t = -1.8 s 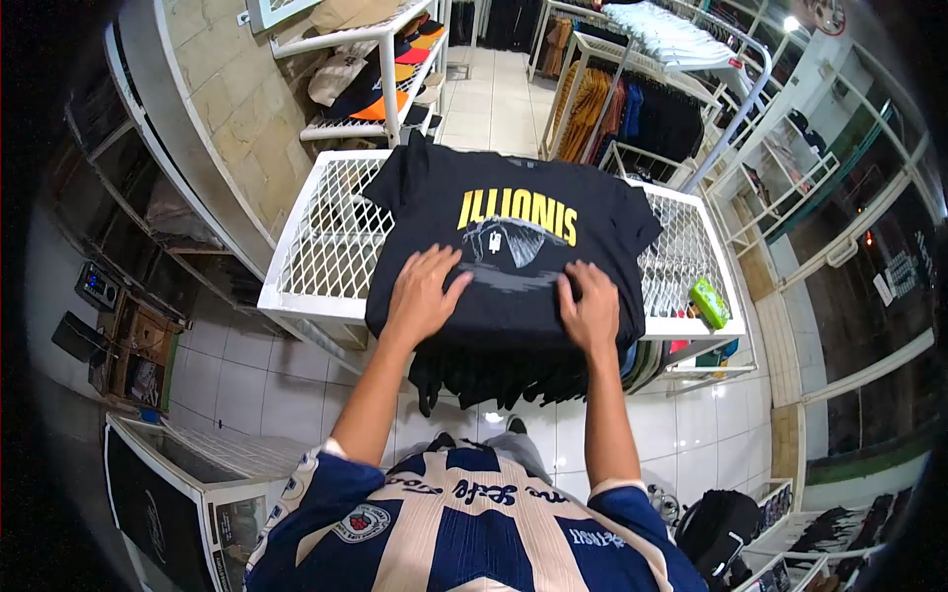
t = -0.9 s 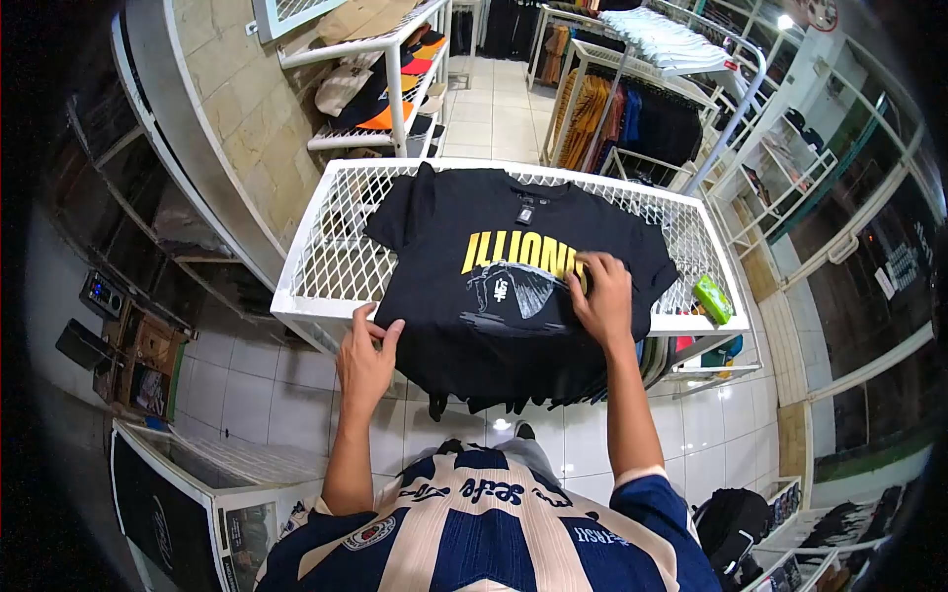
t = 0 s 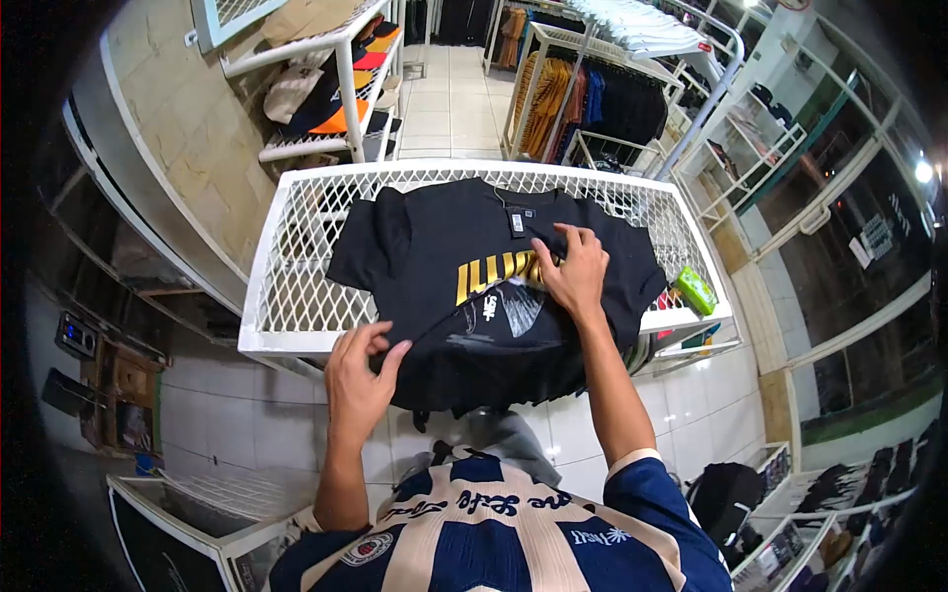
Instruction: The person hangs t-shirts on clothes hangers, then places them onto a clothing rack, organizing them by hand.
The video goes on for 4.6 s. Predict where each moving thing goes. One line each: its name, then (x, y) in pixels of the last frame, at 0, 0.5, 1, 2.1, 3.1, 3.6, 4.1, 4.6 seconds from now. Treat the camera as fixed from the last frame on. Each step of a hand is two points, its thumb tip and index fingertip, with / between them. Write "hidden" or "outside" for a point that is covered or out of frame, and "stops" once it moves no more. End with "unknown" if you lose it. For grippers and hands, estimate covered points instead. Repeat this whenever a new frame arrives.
black t-shirt with yellow ILLIONIS print: (496, 293) (495, 263) (504, 257) (609, 374) (672, 408) (610, 524) (546, 582) outside
white hanger with red label: hidden hidden hidden (711, 256) (637, 394) (538, 555) outside outside
green lint brush: (695, 290) (695, 290) (695, 290) hidden (684, 279) (593, 421) (538, 449) (510, 441)
left hand: (402, 345)/(387, 332) (442, 259)/(440, 232) (444, 257)/(436, 230) (633, 253)/(680, 201) (651, 393)/(620, 403) (546, 561)/(529, 552) outside outside
right hand: (536, 244)/(558, 228) (519, 199)/(531, 200) (501, 189)/(511, 190) (764, 226)/(761, 209) (679, 291)/(687, 262) (576, 433)/(598, 390) (518, 462)/(539, 418) (497, 448)/(512, 408)

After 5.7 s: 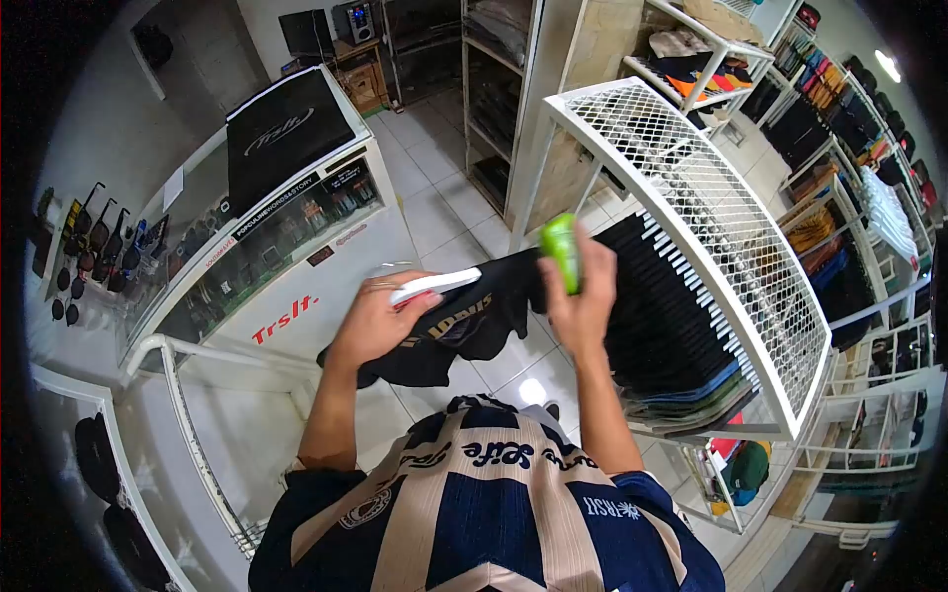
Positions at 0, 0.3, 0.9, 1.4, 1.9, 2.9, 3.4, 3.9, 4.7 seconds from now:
black t-shirt with yellow ILLIONIS print: (459, 318) (446, 316) (420, 295) (440, 299) (468, 343) (463, 328) (470, 323) (467, 327) (425, 344)
white hanger with red label: (427, 286) (427, 305) (446, 318) (466, 327) (454, 332) (464, 245) (430, 257) (428, 272) (381, 298)
green lint brush: (561, 250) (595, 254) (540, 258) (559, 271) (605, 285) (526, 274) (517, 280) (581, 262) (533, 266)
left hand: (437, 298)/(437, 279) (411, 320)/(436, 281) (425, 331)/(454, 303) (440, 340)/(475, 314) (435, 345)/(459, 320) (456, 248)/(451, 255) (414, 251)/(420, 268) (417, 266)/(422, 288) (371, 302)/(375, 310)
right hand: (548, 265)/(578, 227) (580, 254)/(602, 236) (540, 271)/(555, 233) (555, 290)/(569, 255) (595, 292)/(618, 265) (515, 289)/(551, 246) (511, 291)/(549, 251) (559, 273)/(599, 247) (509, 277)/(547, 245)

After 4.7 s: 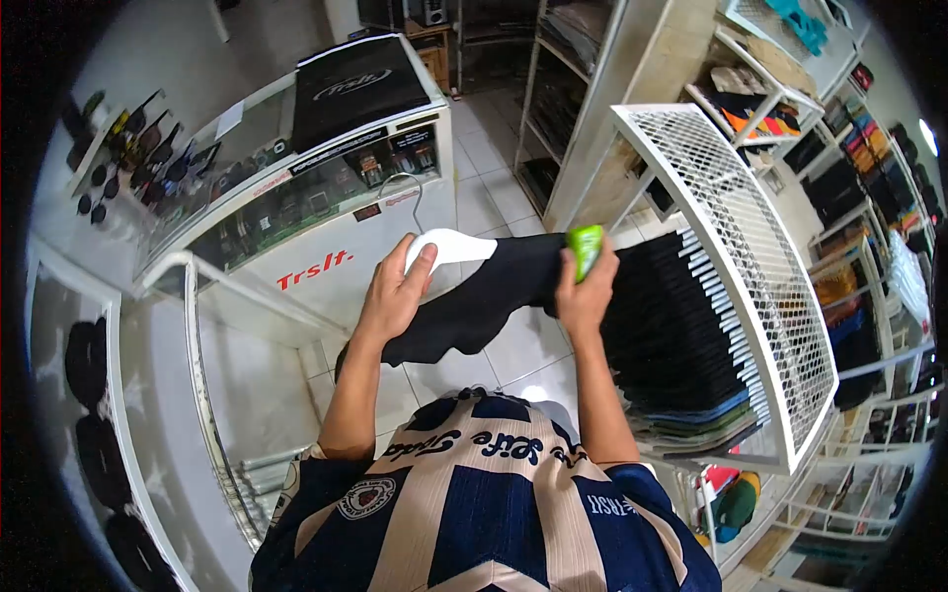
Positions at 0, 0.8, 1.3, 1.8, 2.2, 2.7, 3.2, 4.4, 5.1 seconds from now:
black t-shirt with yellow ILLIONIS print: (474, 299) (524, 369) (601, 408) (639, 387) (636, 382) (598, 338) (580, 259) (617, 256) (627, 259)
white hanger with red label: (441, 247) (568, 394) (634, 423) (672, 414) (641, 358) (614, 287) (603, 227) hidden hidden
green lint brush: (585, 250) (649, 310) (724, 338) (740, 376) (791, 350) (790, 359) stops
left hand: (432, 246)/(430, 259) (529, 407)/(582, 374) (613, 425)/(655, 406) (651, 416)/(688, 402) (636, 366)/(647, 350) (606, 286)/(613, 266) (599, 251)/(596, 239) (654, 248)/(668, 238) (582, 299)/(599, 277)
right hand: (562, 256)/(601, 234) (640, 327)/(666, 282) (715, 343)/(729, 319) (740, 386)/(755, 360) (782, 357)/(799, 344) (658, 365)/(664, 353) (568, 259)/(580, 264) (630, 258)/(658, 253) (590, 303)/(613, 299)

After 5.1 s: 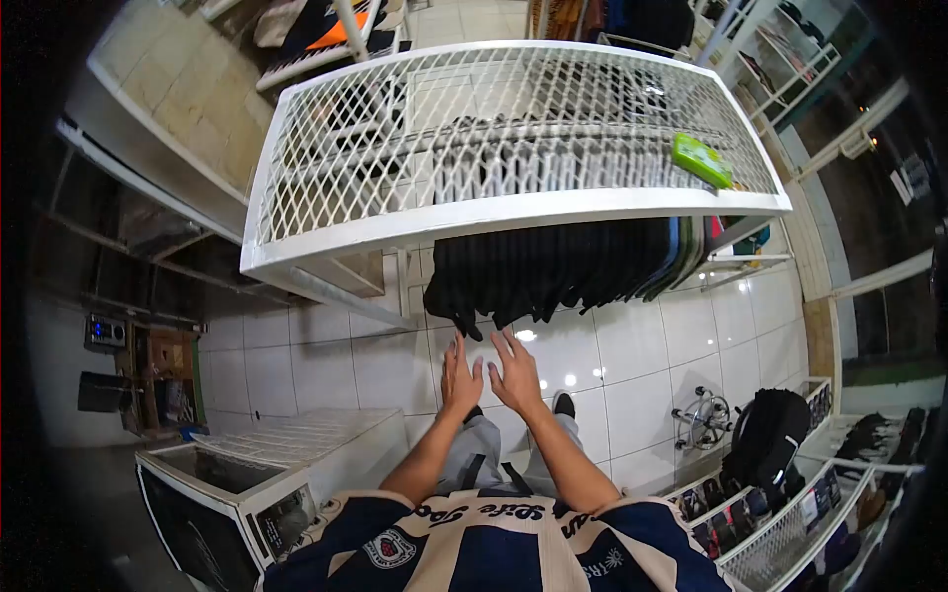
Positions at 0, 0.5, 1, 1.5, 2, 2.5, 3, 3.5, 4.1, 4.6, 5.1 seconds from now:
black Trslt plastic bag: hidden hidden (640, 87) (640, 87) (640, 87) (640, 87) (640, 87) (640, 87) (636, 82) (668, 71) (762, 123)
left hand: (480, 360)/(460, 330) (626, 356)/(617, 338) (750, 340)/(745, 329) (798, 269)/(792, 264) (810, 239)/(804, 236) (814, 204)/(806, 201) (777, 149)/(768, 147) (736, 102)/(728, 103) (681, 98)/(675, 102) (702, 108)/(696, 112) (780, 155)/(769, 165)
right hand: (492, 366)/(497, 334) (705, 364)/(710, 350) (782, 374)/(784, 366) (830, 309)/(830, 304) (832, 269)/(829, 265) (824, 198)/(820, 194) (796, 146)/(790, 143) (723, 92)/(718, 93) (654, 89)/(648, 92) (669, 71)/(664, 74) (770, 102)/(770, 108)

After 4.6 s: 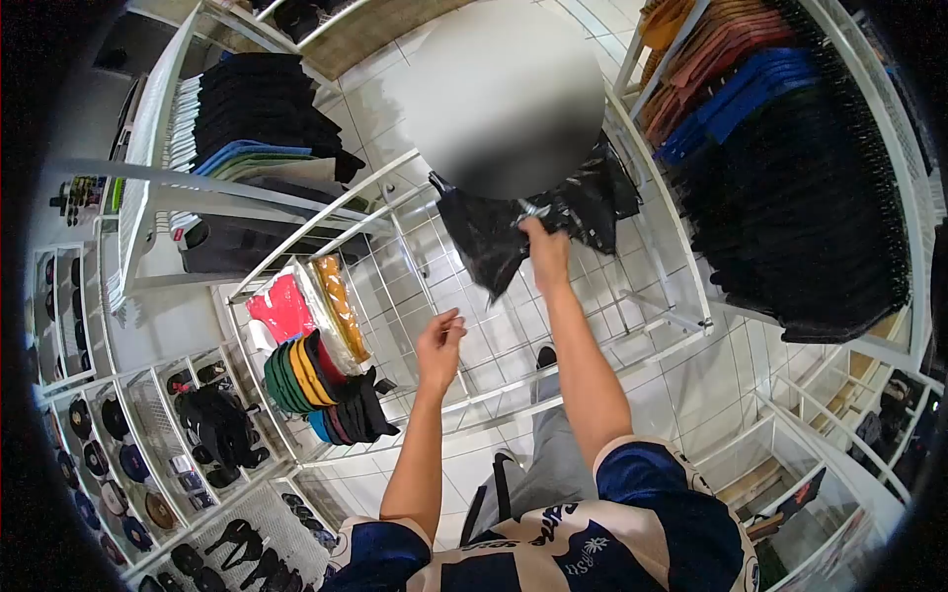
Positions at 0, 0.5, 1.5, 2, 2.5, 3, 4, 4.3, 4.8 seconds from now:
black Trslt plastic bag: (526, 219) (296, 421) (214, 507) (155, 444) (125, 365) (95, 273) (148, 105) (157, 84) (153, 82)
left hand: (461, 325)/(458, 313) (277, 445)/(281, 420) (221, 531)/(220, 520) (160, 469)/(161, 462) (119, 380)/(121, 368) (85, 286)/(88, 272) (129, 105)/(137, 96) (150, 94)/(157, 95) (164, 63)/(169, 60)
right hand: (522, 221)/(523, 216) (325, 478)/(331, 475) (210, 495)/(200, 477) (155, 435)/(146, 416) (124, 368)/(118, 344) (85, 274)/(83, 247) (144, 69)/(155, 50) (155, 60)/(164, 43) (144, 119)/(151, 122)

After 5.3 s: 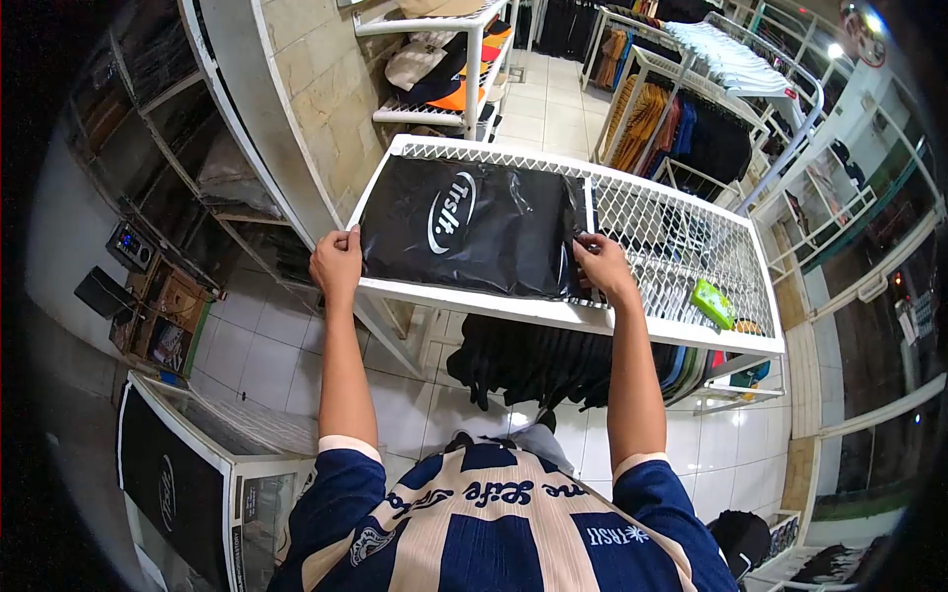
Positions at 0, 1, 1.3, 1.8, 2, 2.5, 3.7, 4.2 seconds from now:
black Trslt plastic bag: (471, 228) (468, 222) (468, 224) (425, 254) (415, 287) (362, 370) (169, 511) (186, 477)
folded black t-shirt with orange lettering: hidden (613, 228) (621, 231) (589, 225) stops
left hand: (356, 226)/(346, 239) (349, 227)/(340, 233) (351, 227)/(341, 229) (293, 293)/(280, 286) (315, 364)/(301, 354) (355, 422)/(338, 416) (135, 542)/(125, 530) (144, 500)/(140, 501)
right hand: (568, 246)/(577, 242) (637, 220)/(653, 225) (668, 224)/(682, 222) (572, 305)/(578, 304) (480, 335)/(479, 330) (372, 395)/(355, 376) (114, 400)/(119, 402) (144, 402)/(149, 383)

